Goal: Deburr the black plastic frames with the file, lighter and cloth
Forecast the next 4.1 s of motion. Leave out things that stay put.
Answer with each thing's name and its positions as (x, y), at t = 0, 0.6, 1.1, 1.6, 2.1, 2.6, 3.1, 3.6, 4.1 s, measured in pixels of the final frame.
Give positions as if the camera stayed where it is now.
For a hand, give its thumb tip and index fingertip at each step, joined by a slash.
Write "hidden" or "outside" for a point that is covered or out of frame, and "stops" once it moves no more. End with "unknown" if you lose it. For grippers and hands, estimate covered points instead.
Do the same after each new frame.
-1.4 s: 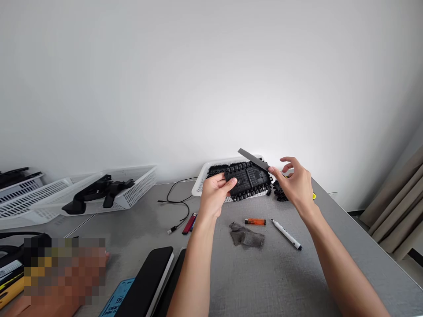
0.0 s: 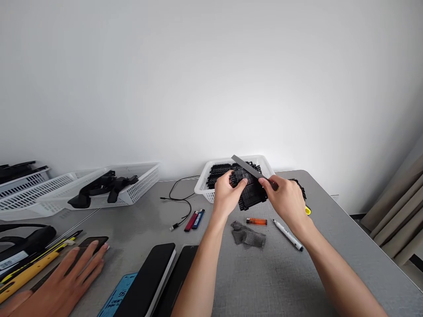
black plastic frame: (250, 189) (247, 186) (240, 177) (252, 179) (253, 173) (250, 167) (250, 166) (246, 167) (240, 168)
metal file with yellow-black handle: (268, 182) (268, 180) (277, 171) (282, 177) (279, 172) (271, 178) (268, 182) (270, 182) (276, 180)
left hand: (247, 180)/(245, 175) (243, 179)/(240, 174) (242, 175)/(238, 173) (243, 175)/(240, 169) (245, 173)/(243, 168) (241, 175)/(238, 161) (240, 178)/(238, 161) (239, 177)/(236, 162) (235, 175)/(230, 164)
right hand: (261, 180)/(270, 194) (262, 179)/(269, 192) (273, 169)/(272, 182) (269, 175)/(274, 179) (269, 172)/(270, 175) (271, 177)/(284, 190) (264, 180)/(280, 192) (265, 181)/(281, 192) (271, 179)/(284, 190)

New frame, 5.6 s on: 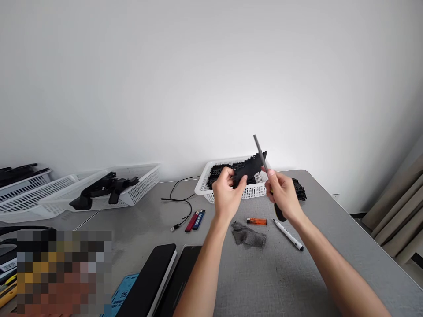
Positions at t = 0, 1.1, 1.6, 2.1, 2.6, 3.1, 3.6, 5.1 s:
black plastic frame: (249, 169) (242, 180) (243, 184) (243, 184) (242, 185) (244, 185) (248, 186) (242, 177)
metal file with yellow-black handle: (268, 175) (277, 175) (274, 185) (277, 184) (274, 185) (273, 179) (274, 183) (275, 184)
left hand: (248, 176)/(239, 178) (236, 178)/(226, 176) (230, 185)/(226, 181) (229, 185)/(225, 181) (227, 186)/(224, 182) (230, 187)/(229, 183) (225, 191)/(233, 187) (233, 179)/(234, 171)
right hand: (269, 172)/(260, 175) (272, 176)/(268, 184) (269, 182)/(280, 193) (271, 182)/(281, 192) (270, 184)/(279, 192) (265, 181)/(269, 189) (267, 179)/(263, 178) (266, 180)/(284, 194)

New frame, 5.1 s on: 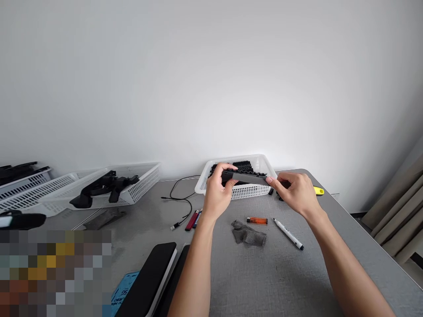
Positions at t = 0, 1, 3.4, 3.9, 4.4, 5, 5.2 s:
black plastic frame: (243, 176) (245, 178) (226, 173) (235, 175) (235, 175) (233, 174) (240, 168)
metal file with yellow-black handle: (276, 183) (276, 184) (283, 210) (272, 215) (273, 210) stops
gray cloth: (249, 234) (249, 234) (249, 234) (249, 234) (244, 236) (258, 222) (272, 174)
left hand: (234, 178)/(235, 170) (236, 179)/(236, 172) (219, 166)/(223, 168) (225, 166)/(232, 168) (225, 164)/(234, 164) (216, 160)/(233, 157) (219, 155)/(240, 153)
right hand: (267, 179)/(285, 193) (266, 179)/(284, 193) (285, 212)/(279, 205) (272, 215)/(266, 211) (245, 230)/(241, 220) (253, 211)/(246, 215) (273, 169)/(264, 167)

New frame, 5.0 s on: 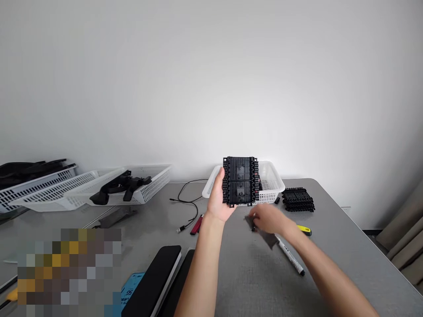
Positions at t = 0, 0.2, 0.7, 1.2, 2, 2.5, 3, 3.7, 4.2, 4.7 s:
black plastic frame: (241, 180) (248, 175) (257, 180) (251, 177) (253, 179) (236, 175) (246, 178) (257, 187) (243, 176) (254, 180)
gray cloth: (264, 232) (280, 185) (275, 165) (267, 170) (269, 166) (263, 186) (261, 172) (269, 172) (250, 186) (274, 170)
left hand: (225, 166)/(242, 164) (228, 162)/(249, 160) (243, 165)/(259, 163) (237, 163)/(252, 162) (238, 163)/(253, 162) (221, 163)/(235, 162) (232, 162)/(248, 162) (252, 170)/(262, 168) (230, 162)/(246, 164) (243, 166)/(257, 166)
right hand: (259, 220)/(251, 222) (281, 177)/(272, 175) (281, 180)/(270, 159) (275, 185)/(260, 168) (279, 177)/(267, 162) (275, 190)/(258, 185) (269, 188)/(254, 174) (274, 181)/(266, 169) (259, 199)/(248, 190) (278, 180)/(268, 168)

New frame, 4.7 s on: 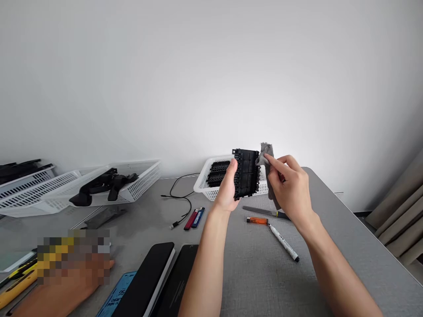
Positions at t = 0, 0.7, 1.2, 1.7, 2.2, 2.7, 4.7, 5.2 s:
black plastic frame: (246, 173) (234, 170) (253, 177) (235, 170) (253, 178) (250, 173) hidden (236, 174)
gray cloth: (267, 161) (247, 191) (262, 165) (243, 186) (258, 168) (249, 187) (248, 168) (251, 186)
left hand: (233, 158)/(249, 157) (215, 155)/(234, 156) (242, 161)/(257, 162) (217, 156)/(237, 156) (242, 161)/(260, 163) (235, 160)/(253, 162) unknown
right hand: (271, 171)/(260, 158) (257, 189)/(245, 187) (264, 180)/(256, 159) (252, 198)/(238, 187) (269, 175)/(259, 157) (257, 191)/(243, 176) (256, 188)/(244, 165) (258, 186)/(243, 168)

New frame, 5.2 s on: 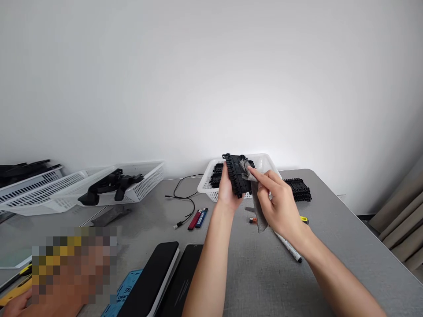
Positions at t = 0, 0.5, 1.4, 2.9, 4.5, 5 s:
black plastic frame: (239, 174) (236, 173) (243, 183) (229, 179) (251, 189) hidden
gray cloth: (254, 187) (255, 182) (261, 170) (252, 194) (259, 167) (243, 207)
left hand: (232, 160)/(244, 164) (235, 162)/(233, 163) (252, 172)/(243, 164) (234, 167)/(230, 166) (244, 167)/(246, 168) unknown
right hand: (261, 187)/(245, 169) (254, 177)/(244, 183) (265, 177)/(255, 166) (264, 200)/(249, 200) (266, 176)/(255, 168) (255, 205)/(242, 209)

